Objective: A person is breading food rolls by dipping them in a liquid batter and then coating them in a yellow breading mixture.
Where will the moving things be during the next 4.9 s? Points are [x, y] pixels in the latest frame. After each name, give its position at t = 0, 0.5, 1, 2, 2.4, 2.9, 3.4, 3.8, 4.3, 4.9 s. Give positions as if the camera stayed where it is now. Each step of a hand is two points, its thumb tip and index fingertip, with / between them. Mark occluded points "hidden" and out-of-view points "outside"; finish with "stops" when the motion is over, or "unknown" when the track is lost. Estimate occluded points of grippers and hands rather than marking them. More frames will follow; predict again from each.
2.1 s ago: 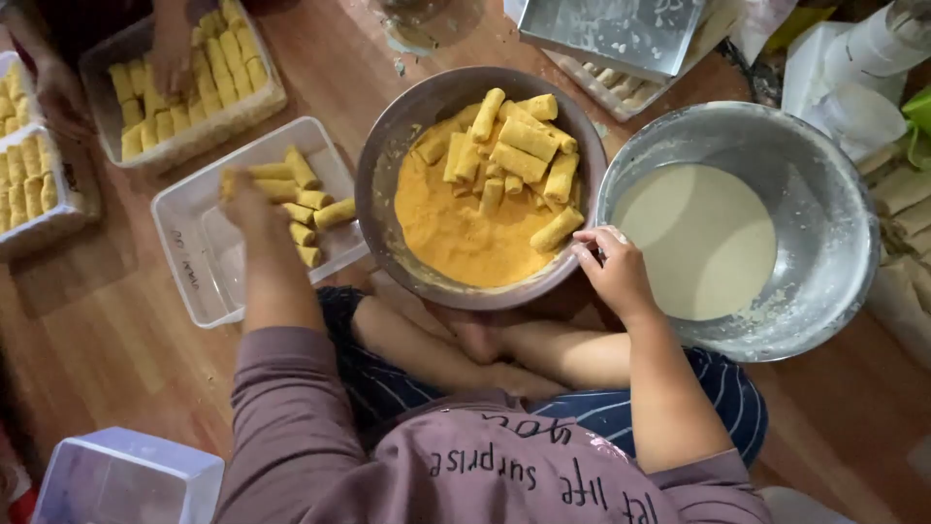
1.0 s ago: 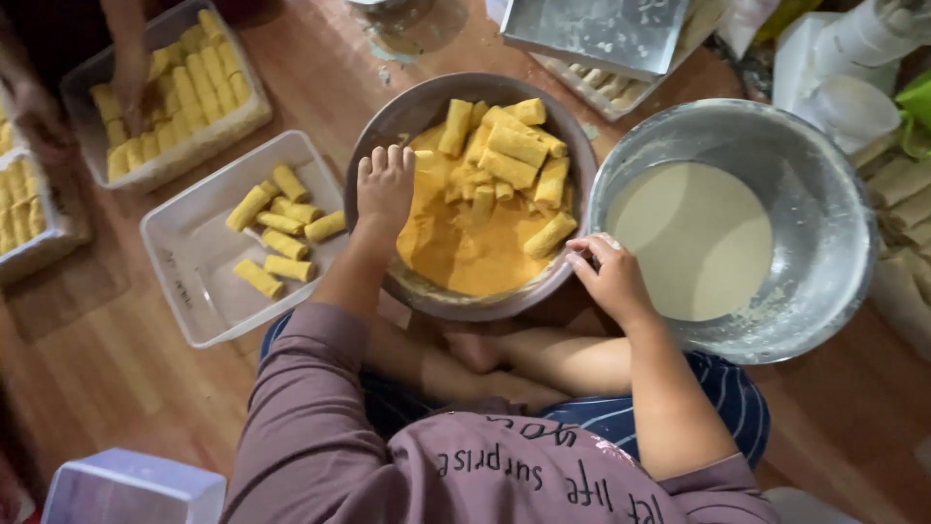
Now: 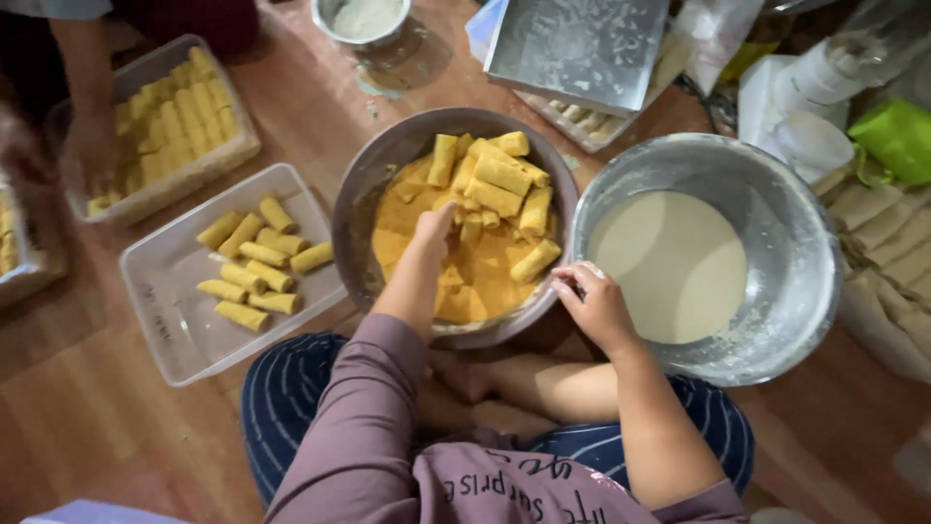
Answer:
handful of breaded rolls: [447, 208] [442, 207] [414, 235] [252, 246] [252, 246] hidden hidden hidden hidden hidden
handful of breaded rolls: hidden hidden hidden [446, 162] [453, 154] [289, 221] [271, 248] [271, 248] hidden hidden
handful of breaded rolls: hidden hidden hidden hidden hidden hidden hidden [469, 189] [430, 201] [255, 219]
left hand: [460, 206]/[446, 216] [437, 195]/[437, 208] [423, 237]/[428, 227] [464, 179]/[426, 160] [466, 182]/[444, 154] [279, 222]/[284, 224] [331, 202]/[317, 206] [491, 201]/[458, 173] [425, 211]/[414, 196] [284, 237]/[212, 218]
right hand: [554, 287]/[554, 276] [632, 252]/[636, 245] [625, 257]/[629, 249] [617, 268]/[621, 259] [604, 267]/[609, 260] [603, 266]/[606, 259] [598, 270]/[600, 260] [599, 265]/[601, 255] [593, 269]/[595, 260] [587, 273]/[588, 261]

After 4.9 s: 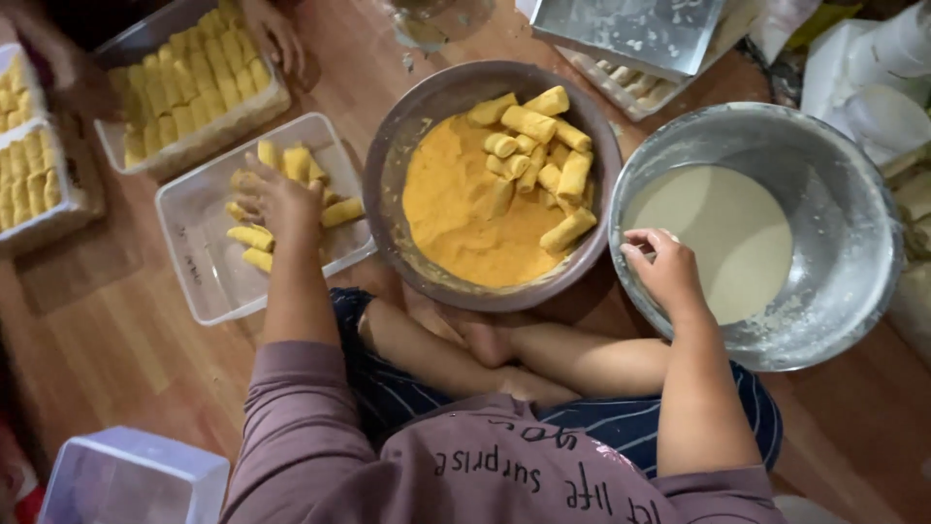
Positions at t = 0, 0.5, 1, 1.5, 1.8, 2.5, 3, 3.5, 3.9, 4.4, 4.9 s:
handful of breaded rolls: [288, 164] [308, 179] [308, 179] hidden hidden hidden hidden hidden hidden hidden hidden
handful of breaded rolls: hidden [511, 141] [495, 152] [268, 185] [267, 224] [267, 224] hidden hidden hidden hidden hidden
handful of breaded rolls: hidden hidden hidden hidden [520, 154] [516, 159] [335, 164] [306, 188] hidden hidden hidden
handful of breaded rolls: hidden hidden hidden hidden hidden hidden hidden [485, 188] [530, 180] [478, 158] [477, 182]
left hand: [315, 185]/[246, 159] [518, 193]/[522, 152] [500, 161]/[497, 139] [306, 178]/[274, 175] [518, 168]/[490, 152] [518, 193]/[510, 141] [362, 161]/[323, 155] [496, 196]/[474, 185] [551, 183]/[530, 181] [482, 170]/[461, 133] [482, 194]/[464, 162]

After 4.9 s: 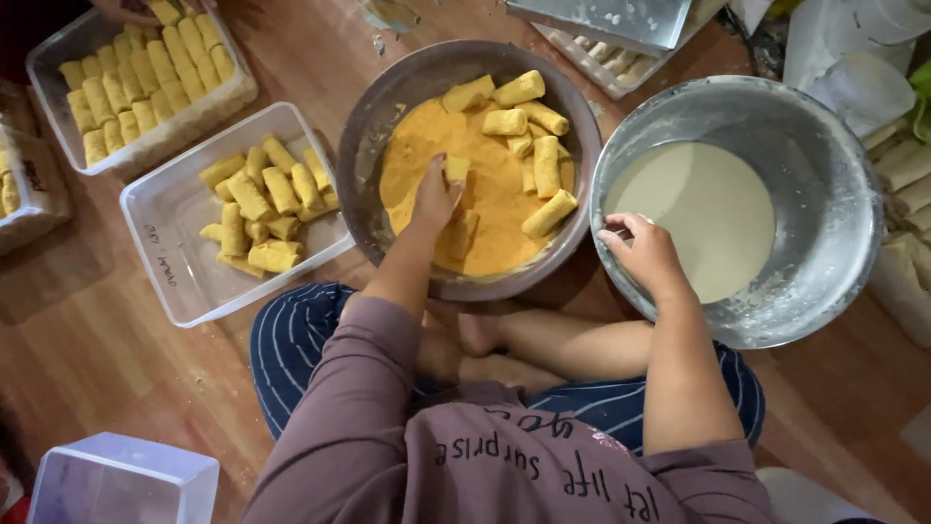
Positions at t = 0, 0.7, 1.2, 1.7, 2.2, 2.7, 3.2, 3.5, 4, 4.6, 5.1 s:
handful of breaded rolls: [457, 172] [425, 185] [425, 185] [425, 168] [443, 155] [485, 181] [284, 143] [202, 178] [223, 207] hidden hidden
yellow breaded roll: [550, 214] [550, 214] [550, 214] [550, 214] [550, 214] [550, 214] [550, 214] [550, 214] [550, 214] [513, 214] [474, 215]
left hand: [463, 184]/[442, 152] [445, 203]/[427, 207] [483, 237]/[467, 226] [445, 173]/[433, 177] [462, 169]/[447, 166] [495, 207]/[488, 191] [267, 137]/[281, 141] [206, 164]/[210, 182] [533, 194]/[512, 190] [520, 209]/[501, 201] [497, 120]/[478, 100]

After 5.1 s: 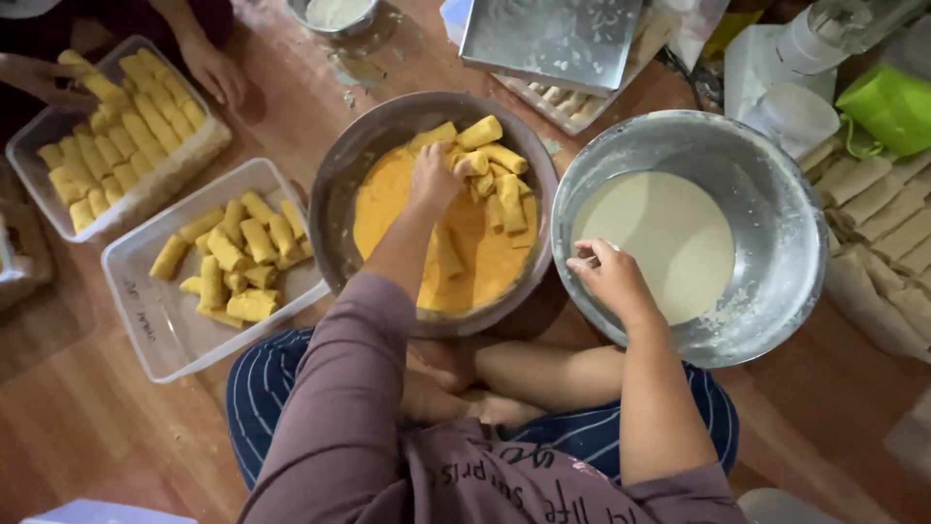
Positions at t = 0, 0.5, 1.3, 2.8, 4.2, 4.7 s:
handful of breaded rolls: [471, 150] [496, 144] [493, 155] [165, 277] [217, 278] hidden
handful of breaded rolls: hidden hidden hidden [464, 178] [483, 154] [239, 212]
left hand: [466, 166]/[447, 149] [498, 175]/[495, 120] [501, 162]/[495, 144] [155, 259]/[149, 288] [482, 171]/[475, 138] [240, 214]/[195, 213]

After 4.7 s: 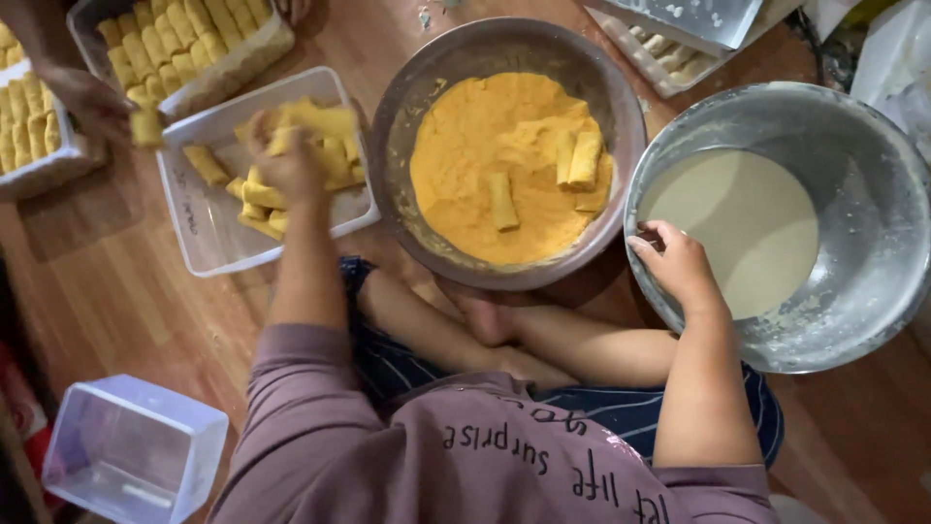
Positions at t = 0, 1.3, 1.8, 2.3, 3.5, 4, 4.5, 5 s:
handful of breaded rolls: [579, 157] [562, 158] [417, 115] [274, 126] hidden hidden hidden hidden
left hand: [306, 125]/[262, 118] [559, 150]/[552, 140] [419, 116]/[421, 112] [412, 119]/[404, 121] [438, 166]/[439, 142] [531, 234]/[535, 205] [528, 232]/[528, 210] [532, 240]/[532, 213]
right hand: [631, 244]/[642, 229] [629, 241]/[642, 224] [622, 244]/[637, 230] [637, 237]/[650, 223] [750, 242]/[780, 222] outside outside outside

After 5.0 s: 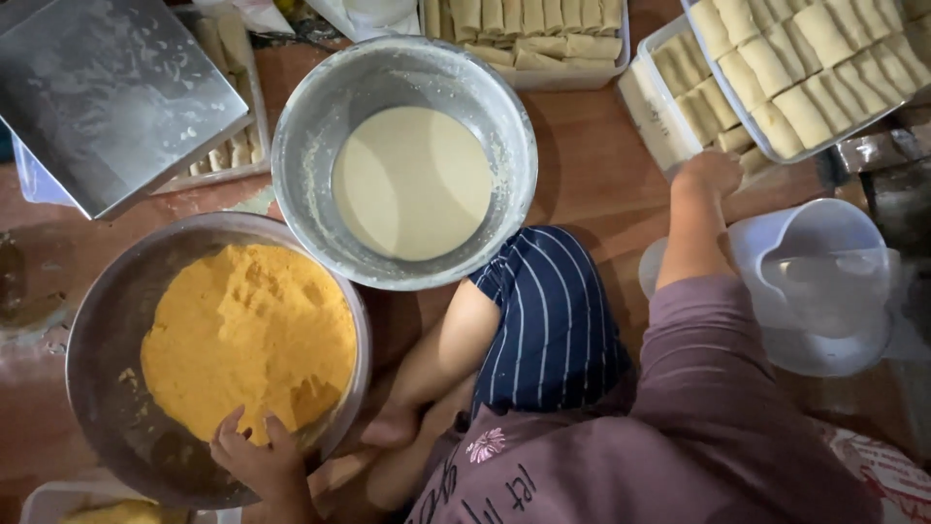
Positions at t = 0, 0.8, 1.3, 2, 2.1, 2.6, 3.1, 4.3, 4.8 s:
green plastic jug: outside outside outside outside outside outside outside [644, 107] [644, 107]
clear container partly filled with plain rolls: [698, 105] [633, 152] [614, 163] [592, 178] [589, 180] [576, 190] stops
bluish container full of plain rolls: [815, 58] [732, 128] [718, 131] [685, 154] stops
plain pale roll: hidden hidden hidden hidden hidden hidden hidden [589, 127] [409, 195]
left hand: [269, 421]/[240, 412] [268, 421]/[242, 410] [268, 423]/[243, 413] [256, 435]/[235, 425] [256, 435]/[237, 427] [265, 428]/[245, 421] [263, 418]/[242, 412] [243, 417]/[208, 406] [212, 412]/[193, 414]
right hand: [698, 166]/[715, 164] [611, 221]/[618, 221] [570, 183]/[579, 180] [473, 16]/[470, 7] outside outside outside [589, 117]/[594, 108] [400, 194]/[406, 187]

